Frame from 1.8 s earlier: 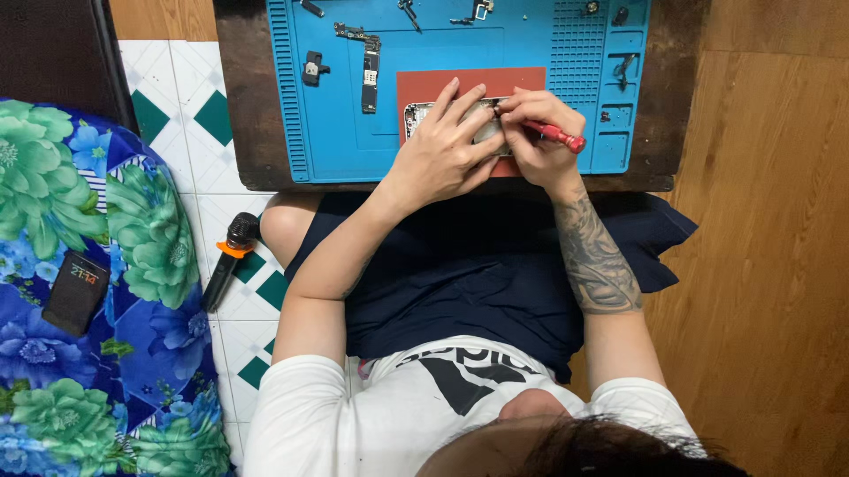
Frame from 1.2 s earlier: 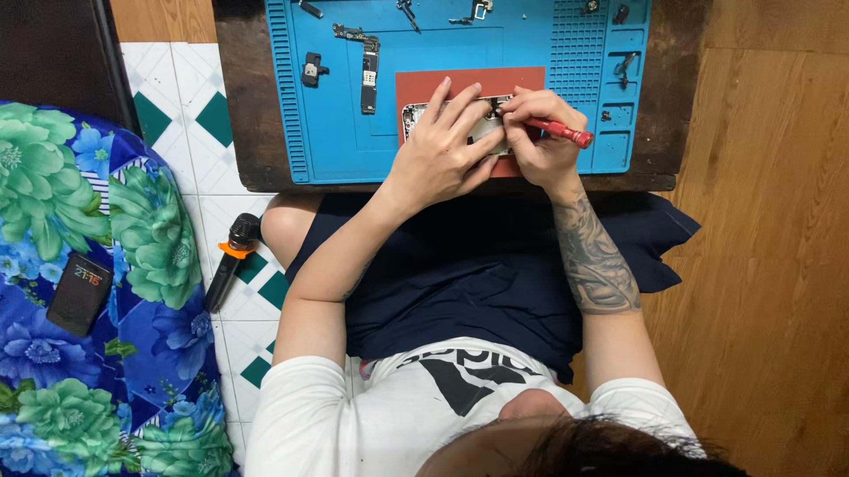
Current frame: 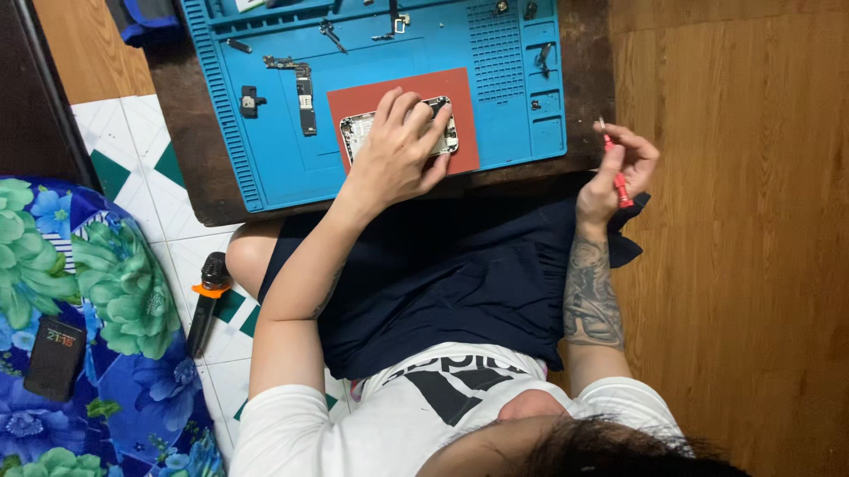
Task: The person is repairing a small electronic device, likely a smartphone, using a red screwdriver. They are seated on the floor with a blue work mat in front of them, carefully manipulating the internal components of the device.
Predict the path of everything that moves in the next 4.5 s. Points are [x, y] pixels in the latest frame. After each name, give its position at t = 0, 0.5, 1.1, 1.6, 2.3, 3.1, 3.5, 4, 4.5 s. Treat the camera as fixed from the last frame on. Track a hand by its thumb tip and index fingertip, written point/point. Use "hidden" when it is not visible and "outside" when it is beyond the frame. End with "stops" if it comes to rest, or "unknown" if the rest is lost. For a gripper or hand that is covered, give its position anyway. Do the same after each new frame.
red precision screwdriver: [617, 172] [638, 92] [601, 121] [619, 108] [624, 111] [615, 118] [634, 111] [629, 111] [513, 111]
left hand: [448, 159]/[448, 113] [453, 158]/[449, 118] [455, 157]/[449, 129] [454, 158]/[455, 127] [455, 154]/[456, 127] [457, 157]/[458, 128] [455, 159]/[456, 125] [455, 162]/[454, 121] [453, 161]/[439, 137]
right hand: [619, 152]/[623, 148] [613, 84]/[641, 76] [595, 103]/[593, 101] [607, 94]/[619, 84] [613, 107]/[626, 95] [601, 113]/[610, 101] [636, 110]/[645, 95] [632, 109]/[643, 92] [498, 118]/[514, 89]

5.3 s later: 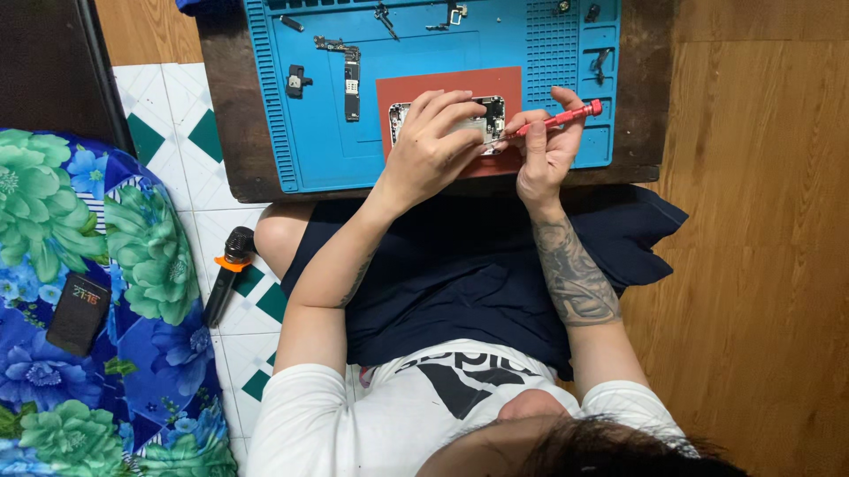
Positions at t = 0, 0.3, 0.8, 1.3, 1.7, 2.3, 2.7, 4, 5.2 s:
red precision screwdriver: [554, 122] [554, 122] [556, 123] [554, 128] [545, 122] [537, 124] [510, 123] [512, 127] [546, 105]
left hand: [487, 145]/[477, 146] [487, 146]/[476, 145] [495, 156]/[482, 130] [493, 161]/[486, 151] [491, 161]/[486, 153] [492, 162]/[485, 153] [491, 160]/[487, 152] [490, 162]/[487, 154] [490, 159]/[484, 137]
right hand: [538, 125]/[552, 101] [536, 127]/[551, 104] [535, 128]/[556, 106] [524, 136]/[590, 96] [515, 134]/[586, 113] [509, 139]/[560, 120] [507, 141]/[523, 114] [479, 148]/[513, 124] [528, 122]/[597, 83]

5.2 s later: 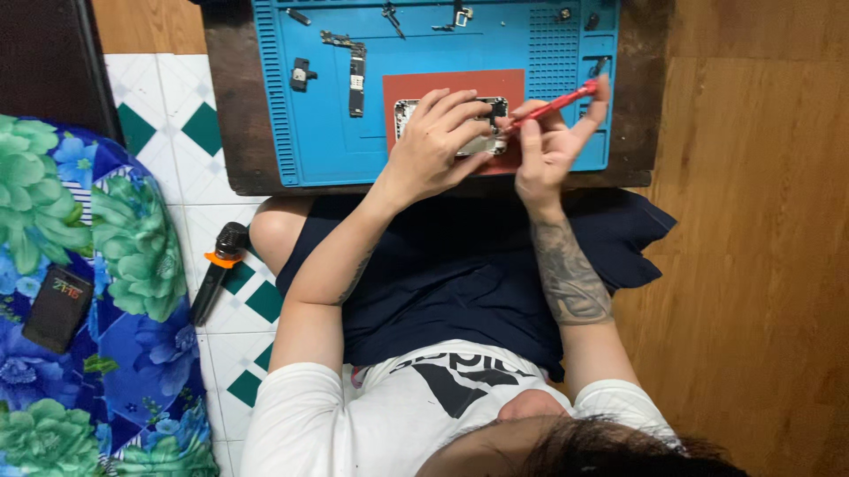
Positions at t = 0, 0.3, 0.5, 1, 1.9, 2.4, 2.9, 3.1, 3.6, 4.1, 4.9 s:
red precision screwdriver: [550, 106] [547, 109] [547, 108] [547, 111] [552, 107] [555, 131] [541, 136] [517, 136] [523, 137] [525, 139] [606, 130]
left hand: [495, 158]/[490, 136] [490, 149]/[482, 142] [488, 145]/[479, 142] [492, 148]/[472, 147] [494, 152]/[484, 137] [496, 157]/[493, 146] [496, 157]/[492, 148] [500, 157]/[497, 146] [500, 156]/[495, 149] [501, 160]/[502, 146] [495, 159]/[502, 120]
right hand: [533, 122]/[601, 87] [533, 124]/[597, 92] [532, 124]/[597, 93] [532, 123]/[595, 92] [536, 119]/[599, 88] [539, 141]/[605, 119] [525, 146]/[577, 126] [506, 154]/[539, 131] [496, 154]/[542, 131] [502, 144]/[544, 135] [573, 133]/[668, 127]

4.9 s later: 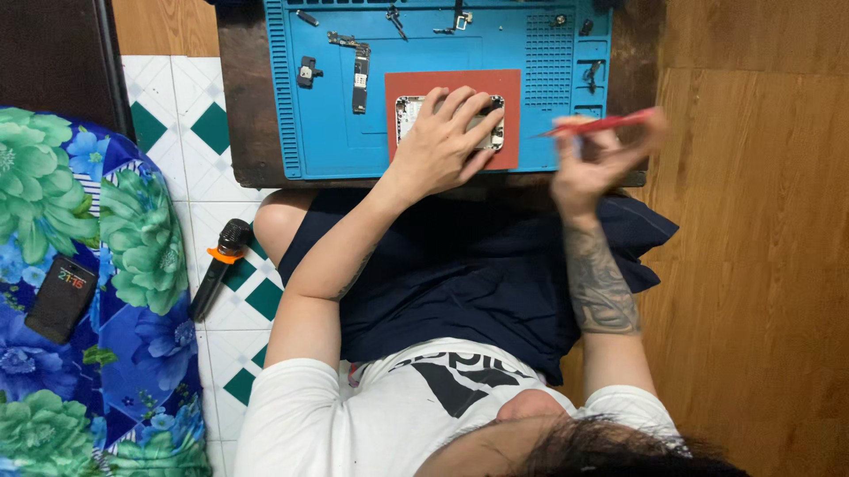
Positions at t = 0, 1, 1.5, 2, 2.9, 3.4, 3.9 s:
red precision screwdriver: [597, 126] [686, 137] [666, 128] [651, 129] [548, 114] [538, 123] [543, 118]
left hand: [491, 156]/[499, 117] [498, 153]/[503, 110] [499, 153]/[503, 112] [498, 154]/[498, 109] [484, 133]/[478, 131] stops
right hand: [566, 130]/[655, 122] [666, 136]/[709, 119] [650, 128]/[665, 123] [638, 129]/[663, 118] [529, 123]/[555, 104] [516, 130]/[542, 116] [520, 126]/[544, 110]

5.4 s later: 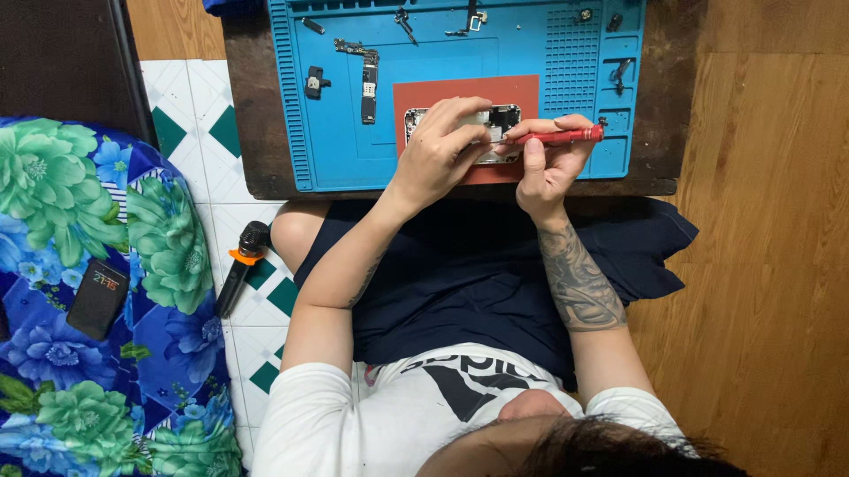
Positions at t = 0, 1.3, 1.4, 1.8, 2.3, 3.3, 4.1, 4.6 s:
red precision screwdriver: [556, 136] [561, 136] [561, 136] [559, 135] [594, 114] [576, 122] [567, 126] [547, 111]
left hand: [492, 146]/[485, 146] [492, 148]/[484, 147] [492, 148]/[484, 147] [493, 149]/[483, 148] [515, 176]/[508, 129] [512, 160]/[509, 129] stops
right hand: [531, 144]/[557, 130] [534, 143]/[560, 130] [534, 144]/[560, 131] [531, 144]/[558, 130] [573, 118]/[643, 92] [553, 135]/[630, 121] [545, 139]/[616, 126] [529, 127]/[569, 103]

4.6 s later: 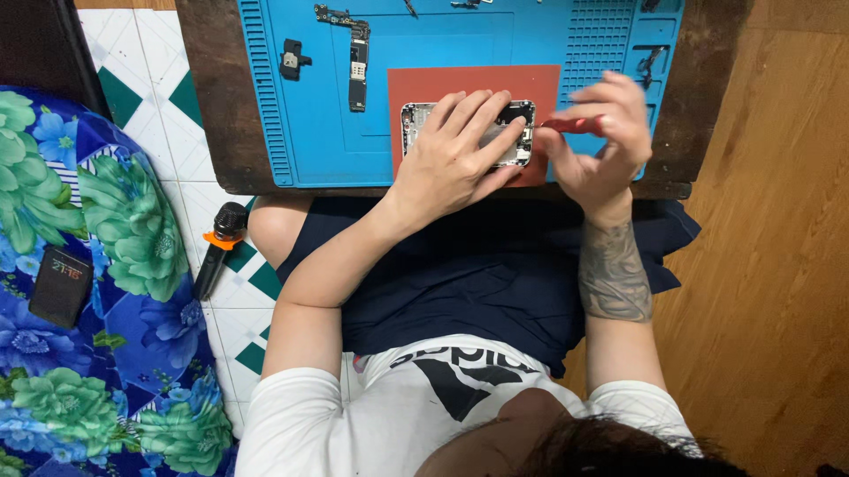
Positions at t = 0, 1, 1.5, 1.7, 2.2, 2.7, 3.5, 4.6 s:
red precision screwdriver: [570, 126] [561, 123] [732, 150] [720, 162] [705, 158] [733, 160] [708, 146] [617, 141]
left hand: [520, 168]/[521, 126] [522, 166]/[519, 128] [520, 170]/[518, 130] [521, 170]/[518, 130] [519, 171]/[518, 132] [520, 171]/[519, 131] [518, 172]/[516, 131] [510, 166]/[507, 140]
right hand: [546, 140]/[600, 124] [540, 134]/[585, 119] [731, 146]/[752, 136] [710, 156]/[741, 148] [692, 152]/[710, 153] [733, 162]/[745, 147] [631, 152]/[701, 137] [562, 142]/[613, 142]

